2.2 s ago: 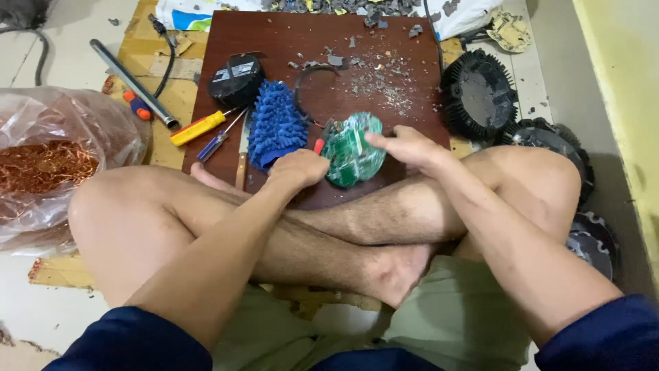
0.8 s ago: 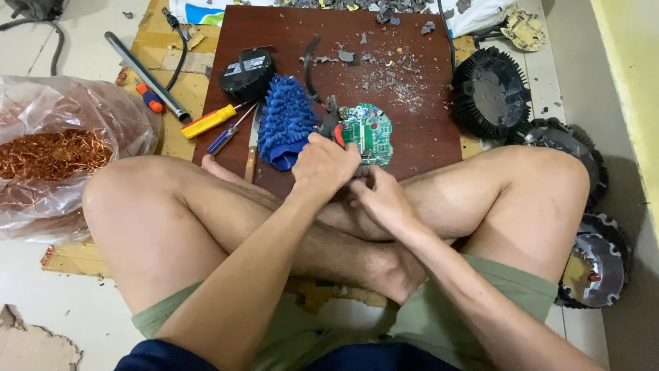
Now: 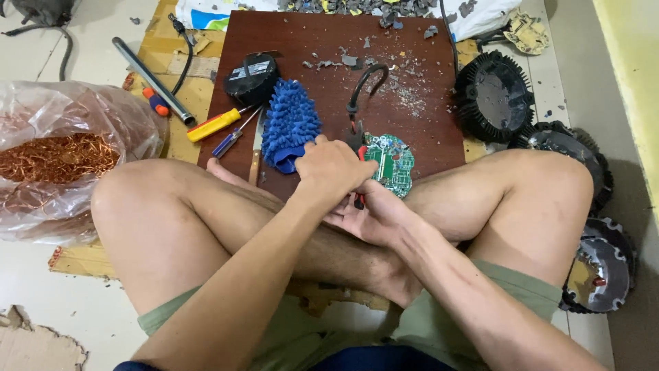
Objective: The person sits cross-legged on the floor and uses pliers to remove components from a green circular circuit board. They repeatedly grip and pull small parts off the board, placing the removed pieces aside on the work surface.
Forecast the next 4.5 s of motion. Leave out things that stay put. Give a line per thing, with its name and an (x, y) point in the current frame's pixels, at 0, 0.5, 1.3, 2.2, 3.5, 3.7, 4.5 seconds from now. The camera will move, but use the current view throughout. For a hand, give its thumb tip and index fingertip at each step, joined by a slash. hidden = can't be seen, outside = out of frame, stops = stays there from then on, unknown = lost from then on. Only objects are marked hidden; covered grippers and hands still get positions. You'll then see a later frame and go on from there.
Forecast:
green round circuit board: (387, 165) (370, 161) (380, 164) (382, 166) (390, 167) (391, 169) (387, 151)
red and black pliers: (359, 153) (350, 158) (352, 159) (350, 164) (354, 169) (353, 174) (339, 157)
short black cable: (369, 72) (374, 83) (375, 92) (375, 98) (378, 98) (378, 99) (359, 76)
left hand: (373, 164)/(335, 156) (331, 156)/(327, 173) (325, 176)/(336, 176) (329, 175)/(341, 180) (334, 190)/(347, 178) (333, 190)/(349, 179) (333, 176)/(341, 171)
right hand: (345, 185)/(329, 182) (350, 140)/(335, 163) (352, 146)/(330, 168) (349, 153)/(327, 160) (357, 128)/(338, 161) (354, 133)/(338, 165) (351, 120)/(333, 147)

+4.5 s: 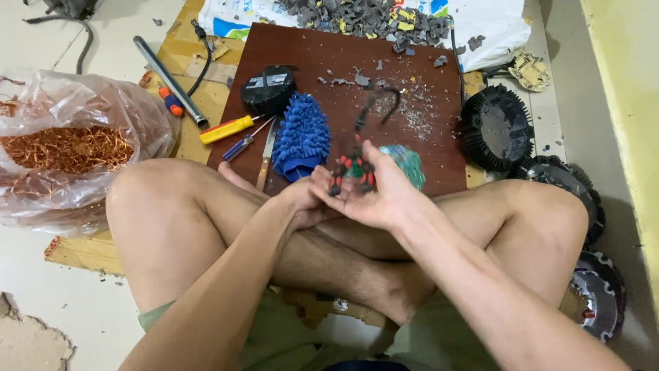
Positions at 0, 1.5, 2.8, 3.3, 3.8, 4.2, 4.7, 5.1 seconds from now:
green round circuit board: (399, 168) (390, 147) (410, 164) (415, 157) (414, 115) (429, 126) (438, 113) (429, 130)
red and black pliers: (353, 170) (345, 195) (341, 180) (348, 179) (379, 147) (393, 153) (406, 159) (395, 157)
short black cable: (379, 96) (319, 123) (346, 105) (364, 93) (354, 65) (378, 78) (359, 90) (345, 107)
left hand: (342, 187)/(350, 183) (354, 192)/(355, 185) (316, 185)/(339, 161) (339, 195)/(341, 176) (384, 166)/(363, 160) (395, 182)/(372, 164) (404, 180)/(390, 172) (396, 183)/(384, 178)
right hand: (367, 136)/(348, 160) (388, 158)/(389, 152) (421, 143)/(425, 152) (432, 133)/(434, 148) (372, 214)/(358, 187) (369, 202)/(363, 182) (358, 193)/(354, 179) (347, 201)/(344, 193)

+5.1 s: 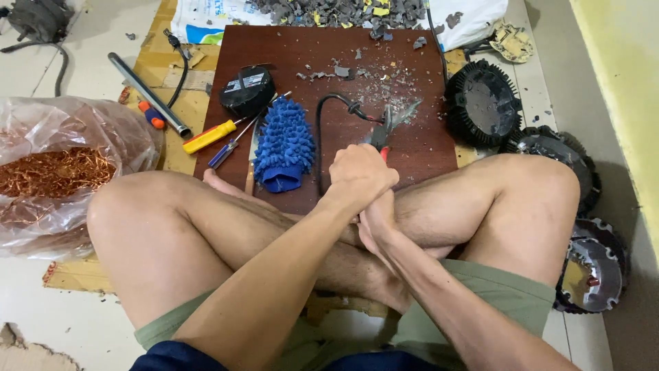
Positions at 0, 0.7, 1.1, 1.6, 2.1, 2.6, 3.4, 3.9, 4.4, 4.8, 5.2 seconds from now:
green round circuit board: (395, 117) (355, 148) (355, 148) (355, 148) (355, 148) (340, 153) (374, 159) (375, 159) (370, 167) (374, 167) (374, 177)
red and black pliers: (380, 147) (352, 173) (282, 167) (285, 165) (304, 162) (288, 172) (287, 152) (288, 167) stops
short black cable: (321, 103) (313, 133) (313, 133) (349, 79) (624, 87) (535, 138) stops
blue-handled screwdriver: (232, 144) (232, 144) (232, 144) (232, 144) (232, 144) (232, 144) (232, 144) (223, 154) (342, 184) (347, 180) (347, 189)
blue microfiber mitt: (284, 144) (284, 144) (284, 144) (284, 144) (284, 144) (284, 144) (280, 117) (282, 128) stops
left hand: (380, 174)/(368, 170) (342, 185)/(342, 175) (297, 167)/(298, 164) (298, 165)/(295, 159) (308, 164)/(313, 160) (304, 175)/(305, 175) (283, 130)/(260, 131) (238, 138)/(233, 142) (332, 206)/(336, 195) (348, 200)/(346, 187) (339, 214)/(345, 195)
right hand: (334, 198)/(332, 189) (410, 119)/(399, 133) (330, 198)/(354, 194) (393, 129)/(381, 138) (528, 82)/(524, 89) (346, 185)/(352, 141) (373, 178)/(379, 150) (372, 183)/(378, 157) (373, 182)/(378, 155) (377, 181)/(373, 152) (371, 192)/(374, 160)

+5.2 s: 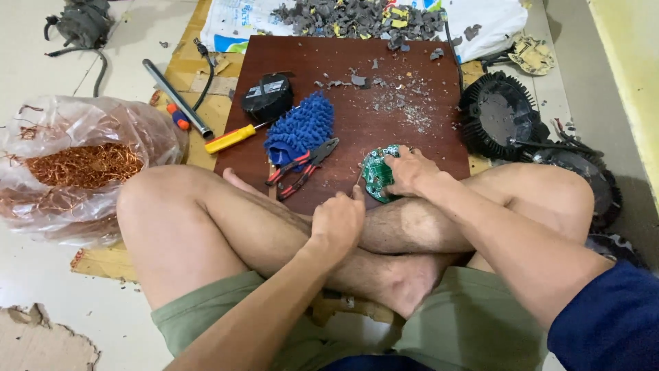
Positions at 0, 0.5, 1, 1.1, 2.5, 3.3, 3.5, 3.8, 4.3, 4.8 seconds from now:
green round circuit board: (385, 172) (381, 169) (381, 170) (379, 169) (368, 156) (364, 154) (365, 156) stops
blue-handled screwdriver: (358, 182) (365, 160) (366, 182) (362, 180) (364, 164) (345, 178) (344, 179) (355, 176) (352, 175) (380, 161)
left hand: (350, 208)/(356, 191) (361, 174)/(360, 170) (367, 199)/(366, 188) (362, 195)/(363, 184) (362, 172)/(367, 164) (333, 200)/(341, 190) (332, 203)/(339, 188) (344, 198)/(350, 185) (345, 192)/(349, 184) (367, 168)/(377, 165)
right hand: (383, 190)/(386, 159) (388, 170)/(379, 160) (382, 188)/(384, 157) (382, 187)/(384, 157) (376, 187)/(374, 161) (384, 174)/(382, 147) (399, 156)/(392, 138) (383, 170)/(383, 153) (376, 177)/(372, 165) (376, 183)/(378, 172)

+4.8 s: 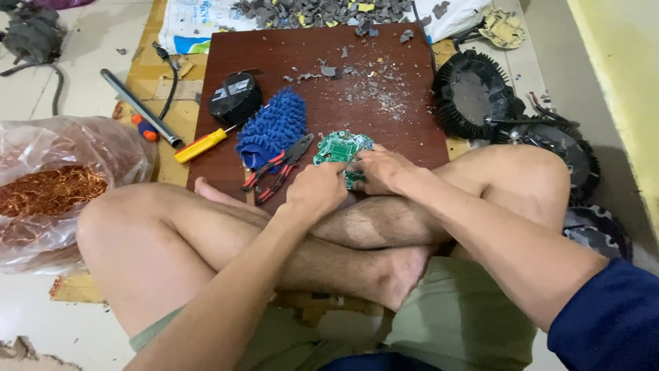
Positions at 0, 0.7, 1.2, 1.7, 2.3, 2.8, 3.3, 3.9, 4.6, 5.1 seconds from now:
green round circuit board: (343, 157) (344, 156) (346, 162) (349, 164) (349, 163) (349, 162) (351, 158) (350, 165) (373, 147) (371, 150)
blue-handled screwdriver: (348, 167) (355, 162) hidden hidden hidden hidden hidden (303, 157) (306, 177) (302, 169)
left hand: (339, 174)/(349, 169) (351, 164)/(359, 164) (339, 175)/(349, 173) (342, 178)/(348, 174) (340, 182)/(345, 184) (349, 171)/(361, 174) (363, 164)/(361, 171) (296, 185)/(287, 182) (284, 183)/(269, 170) (293, 192)/(285, 178)
right hand: (353, 186)/(354, 175) (350, 194)/(356, 179) (357, 193)/(351, 177) (355, 195)/(353, 178) (359, 195)/(356, 175) (365, 196)/(367, 175) (369, 194)/(366, 172) (358, 173)/(394, 154) (381, 144)/(398, 139) (370, 163)/(385, 146)

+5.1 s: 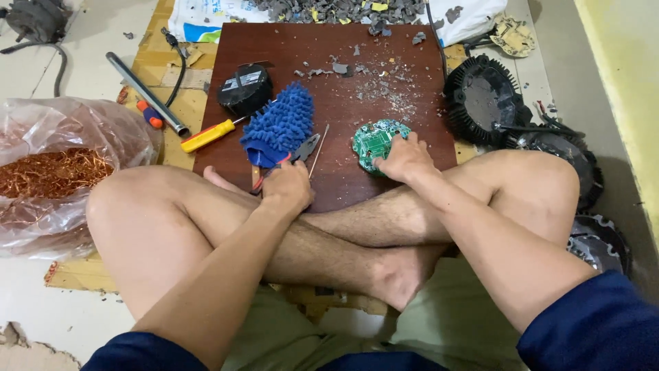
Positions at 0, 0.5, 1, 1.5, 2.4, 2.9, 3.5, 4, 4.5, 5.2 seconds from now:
green round circuit board: (382, 146) (381, 132) (383, 123) (391, 130) (384, 142) (379, 144) (380, 143) (380, 146) (382, 144) (386, 146)
red and black pliers: (288, 162) (288, 162) (288, 162) (297, 162) (350, 141) (337, 127) (331, 150) (348, 128) (319, 149) (313, 159)
blue-handled screwdriver: (314, 162) (324, 176) (323, 177) (352, 163) stops
left hand: (303, 184)/(295, 170) (311, 180)/(307, 174) (321, 192)/(320, 176) (292, 169)/(274, 162) (341, 160)/(335, 137) (326, 155)/(319, 148) (315, 169)/(313, 165) (339, 152)/(334, 144) (311, 163)/(299, 152) (303, 171)/(293, 163)

